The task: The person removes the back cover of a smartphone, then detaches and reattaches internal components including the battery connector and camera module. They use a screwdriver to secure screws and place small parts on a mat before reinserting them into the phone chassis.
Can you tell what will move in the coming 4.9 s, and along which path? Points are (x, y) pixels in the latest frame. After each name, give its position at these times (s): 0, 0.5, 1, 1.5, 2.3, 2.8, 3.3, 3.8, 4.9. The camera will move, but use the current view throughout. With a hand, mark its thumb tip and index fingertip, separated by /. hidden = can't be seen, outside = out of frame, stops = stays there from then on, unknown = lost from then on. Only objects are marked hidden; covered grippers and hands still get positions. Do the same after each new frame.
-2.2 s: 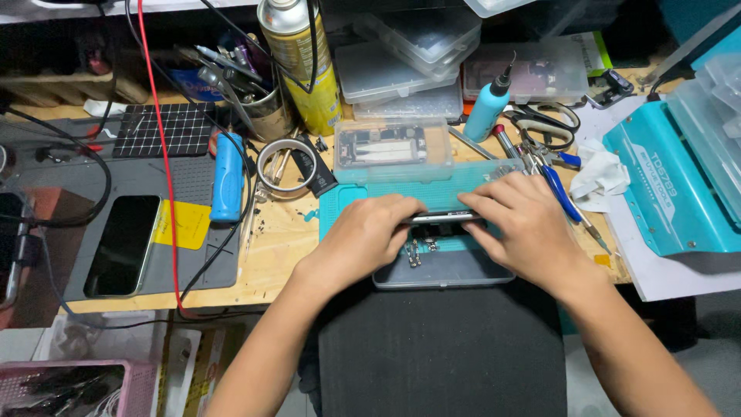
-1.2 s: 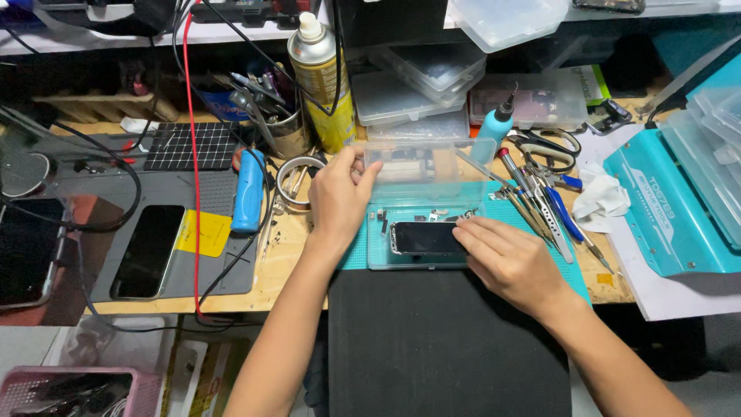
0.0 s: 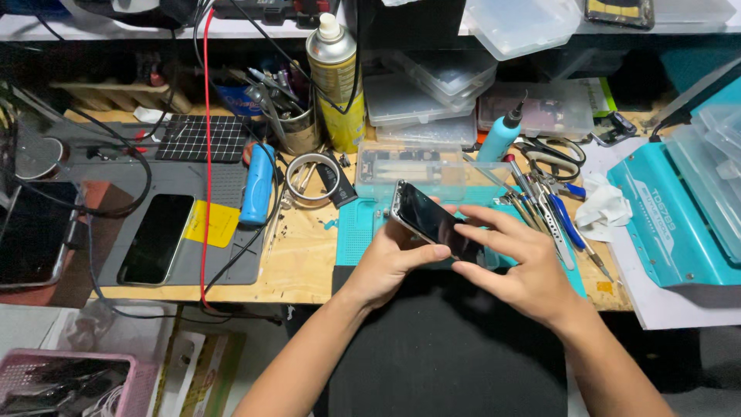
silver phone rear housing: (433, 233) (430, 233) (428, 241) (417, 228) (412, 228) (416, 230) (416, 230) (416, 230) (419, 237)
black phone display assembly: (440, 225) (439, 228) (438, 237) (458, 206) (471, 216) (452, 227) (452, 232) (456, 185) (432, 180)
left hand: (441, 250)/(438, 204) (441, 265)/(438, 209) (436, 279)/(438, 213) (421, 249)/(411, 192) (399, 233)/(372, 193) (437, 232)/(440, 225) (431, 233)/(437, 227) (380, 170)/(373, 158) (383, 221)/(372, 200)
right hand: (460, 269)/(459, 227) (452, 273)/(447, 218) (442, 279)/(457, 228) (464, 236)/(464, 195) (504, 211)/(466, 211) (482, 237)/(459, 225) (493, 242)/(478, 236) (492, 184)/(492, 176) (443, 229)/(442, 219)

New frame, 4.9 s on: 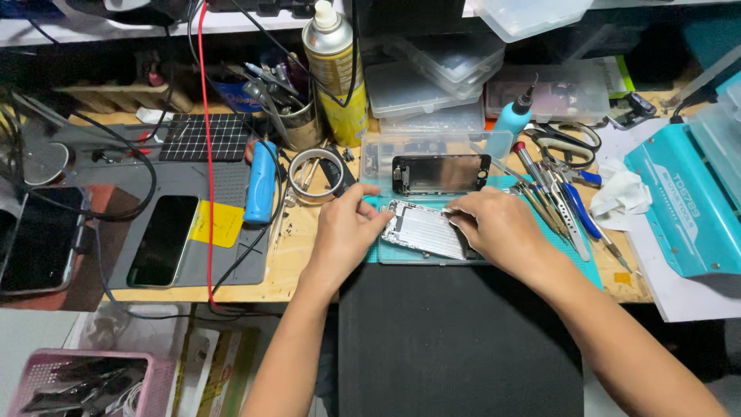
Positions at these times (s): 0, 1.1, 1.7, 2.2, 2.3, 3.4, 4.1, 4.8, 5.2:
silver phone rear housing: (427, 231) (439, 230) (456, 193) (449, 214) (450, 217) (428, 207) (428, 207) (457, 207) (456, 217)
left hand: (390, 215)/(378, 194) (431, 247)/(418, 220) (430, 186)/(425, 184) (433, 217)/(427, 201) (435, 220)/(431, 203) (418, 213)/(408, 194) (416, 215)/(401, 189) (432, 198)/(443, 185) (443, 216)/(441, 170)
right hand: (452, 221)/(450, 210) (477, 228)/(477, 212) (501, 204)/(492, 193) (488, 217)/(477, 213) (488, 218)/(477, 214) (508, 203)/(500, 207) (508, 201)/(500, 206) (478, 205)/(472, 200) (480, 214)/(468, 205)

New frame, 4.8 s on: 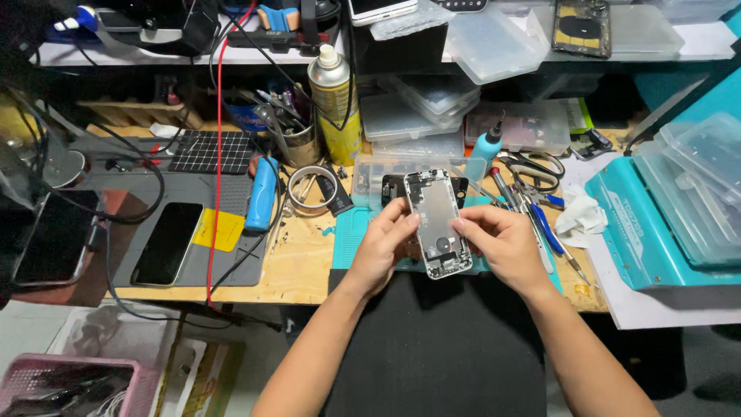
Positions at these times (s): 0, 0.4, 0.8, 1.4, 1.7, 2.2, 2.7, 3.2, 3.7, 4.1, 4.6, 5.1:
silver phone rear housing: (438, 224) (437, 232) (442, 230) (427, 222) (416, 210) (426, 214) (419, 213) (438, 219) (431, 214) (429, 216) (430, 218) (403, 222)
left hand: (416, 216)/(427, 204) (425, 231)/(425, 190) (439, 257)/(418, 203) (422, 254)/(420, 228) (422, 242)/(421, 214) (426, 244)/(431, 217) (422, 244)/(427, 212) (442, 263)/(444, 228) (443, 255)/(438, 216) (440, 251)/(434, 214) (439, 249)/(438, 219) (426, 239)/(432, 238)
right hand: (458, 224)/(453, 219) (459, 232)/(449, 223) (487, 228)/(478, 207) (477, 225)/(467, 204) (457, 245)/(461, 211) (456, 250)/(456, 227) (457, 252)/(456, 243) (450, 256)/(444, 244) (460, 254)/(466, 222) (471, 254)/(476, 231) (476, 248)/(472, 233) (476, 240)/(472, 237)

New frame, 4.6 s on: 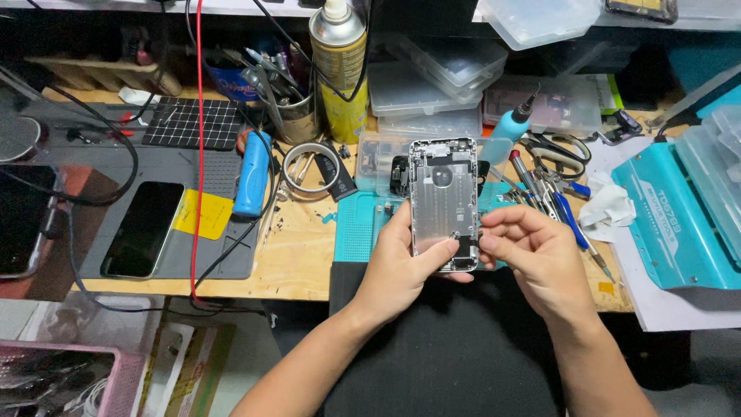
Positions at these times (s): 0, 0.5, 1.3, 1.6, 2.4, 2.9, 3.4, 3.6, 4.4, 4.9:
silver phone rear housing: (443, 205) (411, 208) (335, 208) (359, 214) (422, 231) (420, 228) (414, 225) (410, 228) (408, 241) (407, 245)
phone logic board: hidden (466, 217) (439, 224) (460, 212) (443, 214) (440, 208) (437, 209) (429, 211) (422, 216) (420, 219)
left hand: (453, 240)/(452, 206) (435, 227)/(441, 225) (342, 215)/(345, 172) (367, 205)/(379, 175) (443, 263)/(452, 227) (438, 261)/(448, 222) (444, 249)/(450, 226) (433, 259)/(444, 224) (420, 256)/(436, 234) (401, 233)/(425, 220)
right hand: (491, 238)/(486, 222) (491, 229)/(486, 226) (453, 232)/(451, 214) (471, 228)/(475, 209) (447, 227)/(454, 199) (436, 227)/(451, 207) (432, 230)/(448, 210) (426, 235)/(438, 214) (420, 235)/(434, 217) (417, 240)/(431, 224)

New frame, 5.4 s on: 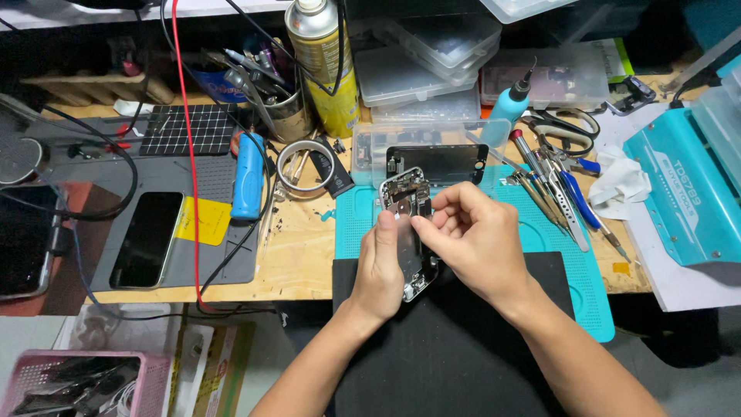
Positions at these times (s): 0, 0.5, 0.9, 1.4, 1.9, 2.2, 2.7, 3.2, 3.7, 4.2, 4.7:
silver phone rear housing: (409, 234) (409, 231) (408, 236) (411, 239) (415, 237) (420, 240) (423, 245) stops
phone logic board: (423, 207) (424, 208) (427, 211) (429, 212) (433, 211) (437, 212) (440, 214) (437, 214) stops
left hand: (381, 212)/(433, 221) (374, 192)/(418, 206) (387, 195)/(417, 212) (387, 198)/(422, 212) (389, 192)/(421, 202) (396, 197)/(416, 206) (401, 205)/(426, 215) (398, 209)/(422, 218) (406, 211)/(426, 221) (404, 212)/(426, 220) (402, 214)/(424, 214)
right hand: (416, 220)/(435, 210) (416, 223)/(441, 216) (415, 224)/(442, 218) (419, 223)/(446, 219) (422, 220)/(450, 215) (426, 222)/(453, 215) (431, 224)/(456, 217) (429, 228)/(452, 221) (427, 228)/(448, 219) (425, 230)/(442, 216) (427, 223)/(434, 209)

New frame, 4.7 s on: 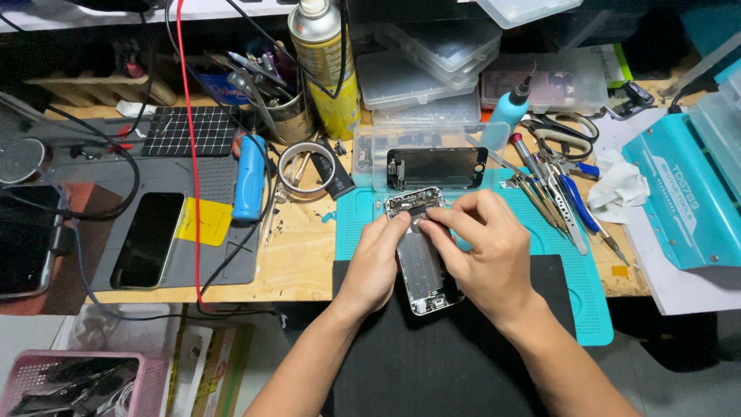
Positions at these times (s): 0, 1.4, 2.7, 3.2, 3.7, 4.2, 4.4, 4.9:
phone logic board: (433, 217) (453, 202) (429, 214) (427, 212) stops
left hand: (402, 216)/(425, 216) (392, 206)/(412, 213) (402, 219)/(424, 222) stops
right hand: (427, 226)/(434, 211) (455, 216)/(465, 214) (432, 239)/(442, 223) (432, 238)/(440, 223) (428, 236)/(435, 221) (425, 230)/(435, 215) stops

